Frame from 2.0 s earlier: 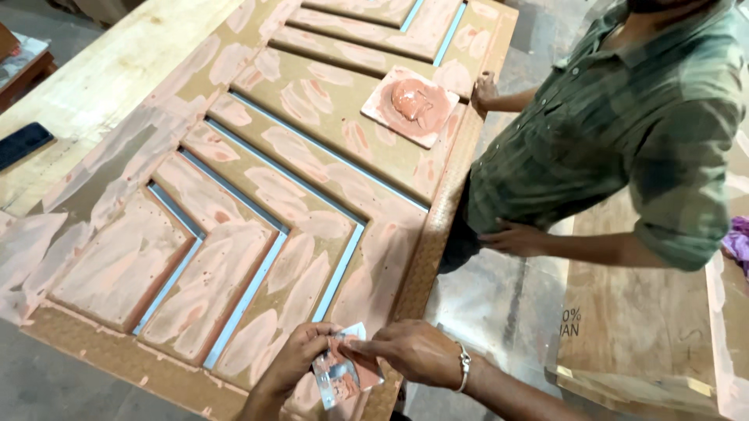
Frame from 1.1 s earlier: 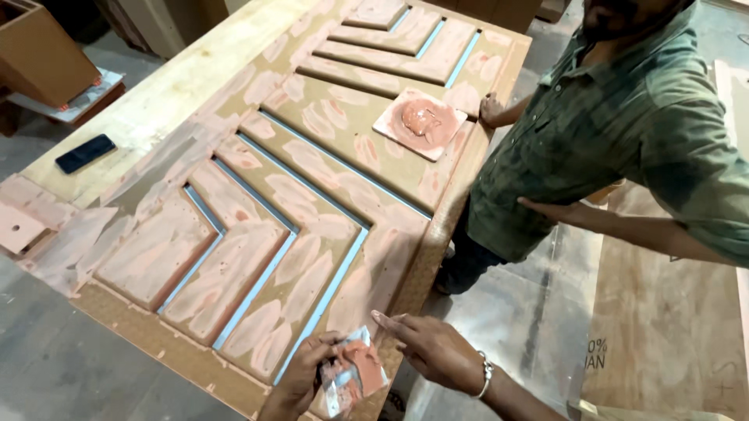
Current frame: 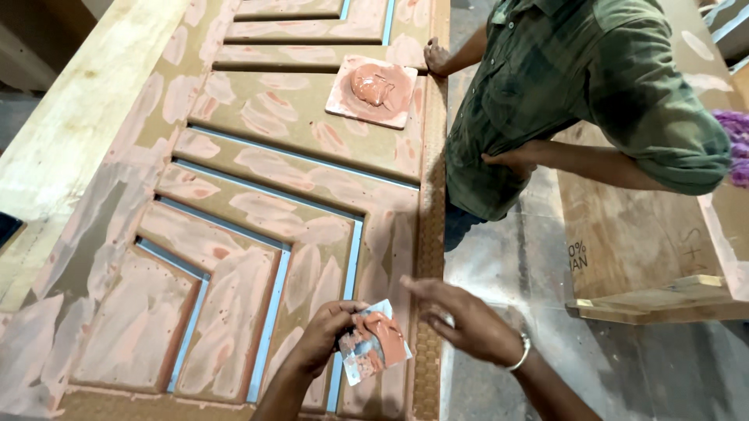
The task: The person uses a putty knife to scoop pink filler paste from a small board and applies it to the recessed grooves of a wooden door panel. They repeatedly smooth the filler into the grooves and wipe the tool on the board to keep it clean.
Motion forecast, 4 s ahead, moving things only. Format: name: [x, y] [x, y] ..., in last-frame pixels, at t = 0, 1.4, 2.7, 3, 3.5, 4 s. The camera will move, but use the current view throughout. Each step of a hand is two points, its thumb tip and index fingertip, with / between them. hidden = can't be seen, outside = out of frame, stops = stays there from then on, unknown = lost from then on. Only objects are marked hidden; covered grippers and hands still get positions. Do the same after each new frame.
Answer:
flat metal putty knife blade: [373, 343] [355, 308] [232, 254] [231, 254] [242, 257] [254, 266]
left hand: [357, 314]/[373, 314] [341, 285]/[355, 285] [221, 253]/[227, 242] [221, 252]/[227, 241] [227, 254]/[236, 246] [240, 257]/[251, 252]
right hand: [422, 320]/[406, 276] [398, 293]/[371, 278] [213, 182]/[201, 196] [201, 191]/[190, 198] [254, 222]/[228, 220] [272, 256]/[241, 248]

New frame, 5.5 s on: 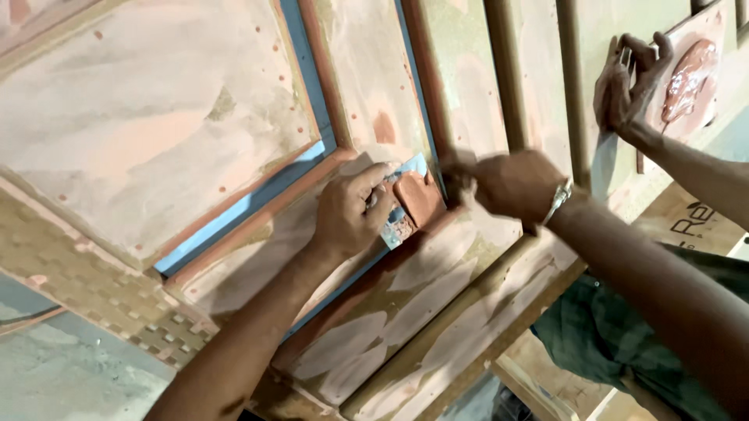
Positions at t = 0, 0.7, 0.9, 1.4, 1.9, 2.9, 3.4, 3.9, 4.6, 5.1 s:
flat metal putty knife blade: [408, 201] [412, 198] [408, 196] [406, 195] [420, 248] [307, 123] outside outside outside outside
left hand: [387, 186]/[397, 166] [388, 187]/[397, 165] [388, 185]/[394, 169] [388, 181]/[393, 167] [407, 212]/[417, 214] [277, 64]/[304, 77] outside outside outside outside
right hand: [481, 172]/[443, 154] [475, 113]/[428, 96] [485, 168]/[443, 159] [510, 195]/[467, 175] [523, 276]/[522, 265] [410, 202]/[413, 159] outside outside outside outside

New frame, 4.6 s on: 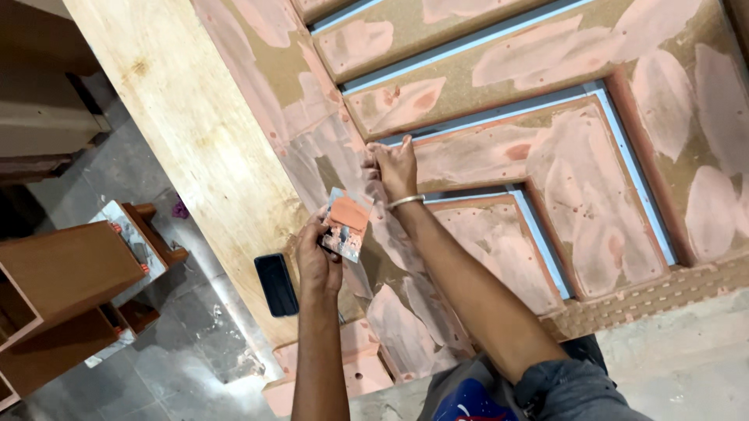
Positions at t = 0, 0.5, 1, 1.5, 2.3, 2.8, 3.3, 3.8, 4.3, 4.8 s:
flat metal putty knife blade: [344, 225] [334, 232] [335, 236] [342, 239] [342, 251] [453, 284] [676, 331] outside outside outside
left hand: [322, 227]/[332, 207] [312, 234]/[323, 213] [314, 237]/[325, 215] [320, 240]/[329, 224] [319, 253]/[329, 233] [432, 270]/[446, 256] [658, 314]/[681, 294] outside outside outside
right hand: [375, 147]/[389, 138] [364, 163]/[397, 141] [372, 148]/[386, 137] [368, 160]/[400, 138] [363, 154]/[401, 132] [549, 302]/[490, 292] outside outside outside outside

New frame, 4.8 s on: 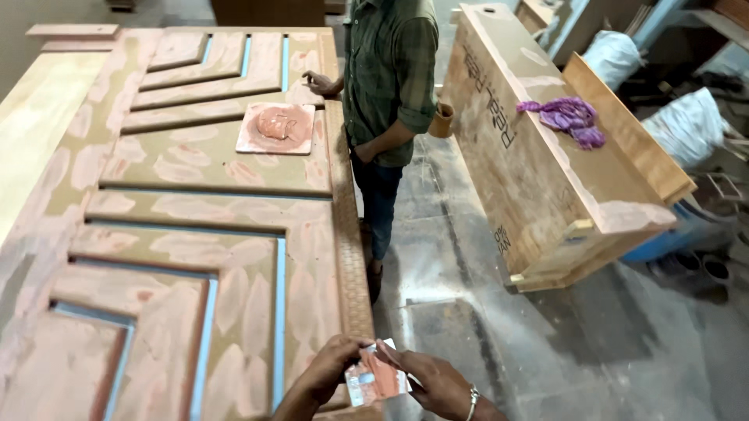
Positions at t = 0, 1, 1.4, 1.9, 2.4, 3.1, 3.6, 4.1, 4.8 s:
flat metal putty knife blade: [377, 373] [448, 314] [405, 262] [410, 231] [420, 195] [397, 190] [370, 180] [347, 177] [347, 137]
left hand: [362, 352]/[371, 358] [428, 294]/[442, 298] [389, 252]/[402, 250] [394, 220]/[403, 213] [406, 188]/[410, 179] [377, 181]/[381, 174] [353, 171]/[363, 167] [329, 175]/[335, 170] [334, 138]/[335, 130]
right hand: [416, 387]/[383, 345] [478, 331]/[445, 308] [474, 268]/[440, 257] [452, 209]/[422, 197] [458, 177]/[420, 160] [420, 166]/[391, 151] [386, 159]/[361, 151] [384, 136]/[361, 138] [369, 119]/[344, 107]

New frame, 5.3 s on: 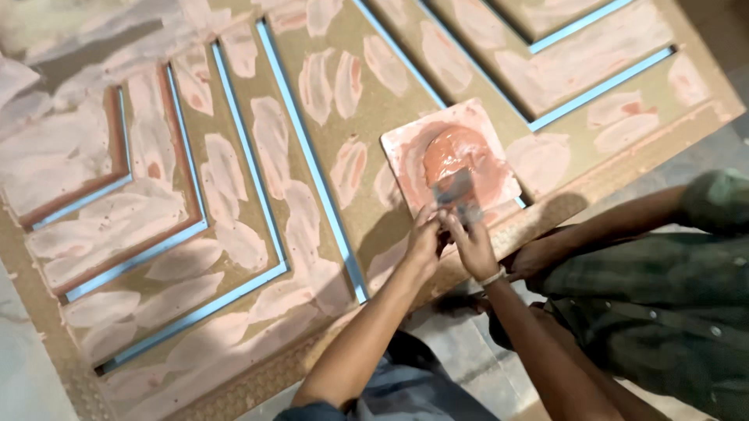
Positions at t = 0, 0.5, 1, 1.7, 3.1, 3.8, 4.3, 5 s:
flat metal putty knife blade: [456, 199] [444, 197] [439, 208] [430, 213] [450, 189] [437, 201] [473, 186] [452, 209]
left hand: [440, 212]/[446, 209] [415, 229]/[411, 217] [406, 223]/[399, 212] [410, 223]/[407, 213] [409, 236]/[407, 231] [416, 245]/[417, 238] [412, 248]/[414, 241] [416, 254]/[419, 246]
right hand: [450, 221]/[443, 223] [448, 208]/[436, 196] [443, 215]/[438, 207] [447, 214]/[431, 205] [460, 198]/[449, 181] [445, 204]/[440, 196] [482, 190]/[484, 187] [461, 217]/[451, 206]

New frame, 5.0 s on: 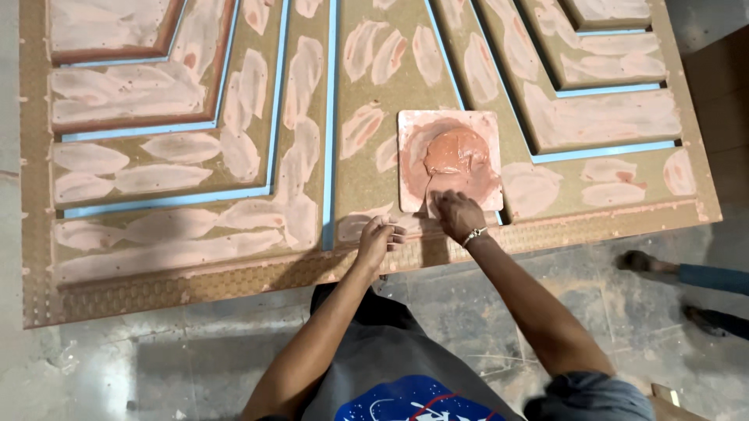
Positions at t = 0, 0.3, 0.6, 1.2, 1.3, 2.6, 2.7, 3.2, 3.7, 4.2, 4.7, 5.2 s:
flat metal putty knife blade: [438, 203] [453, 191] [444, 191] [343, 204] [327, 197] [255, 46] [258, 47] [264, 46] [270, 51] [262, 47] stops
left hand: [390, 229]/[395, 223] [390, 225]/[394, 220] [393, 222]/[398, 223] [318, 190]/[330, 177] [305, 184]/[320, 173] [244, 48]/[249, 42] [247, 50]/[252, 48] [254, 49]/[258, 46] [259, 54]/[263, 49] [253, 51]/[256, 47] [253, 48]/[254, 47] [249, 50]/[251, 50]
right hand: [443, 213]/[438, 201] [458, 202]/[452, 190] [456, 187]/[447, 181] [393, 192]/[363, 170] [374, 189]/[342, 171] outside outside outside [325, 6]/outside [340, 13]/[318, 11] [339, 3]/outside [348, 73]/[346, 62]

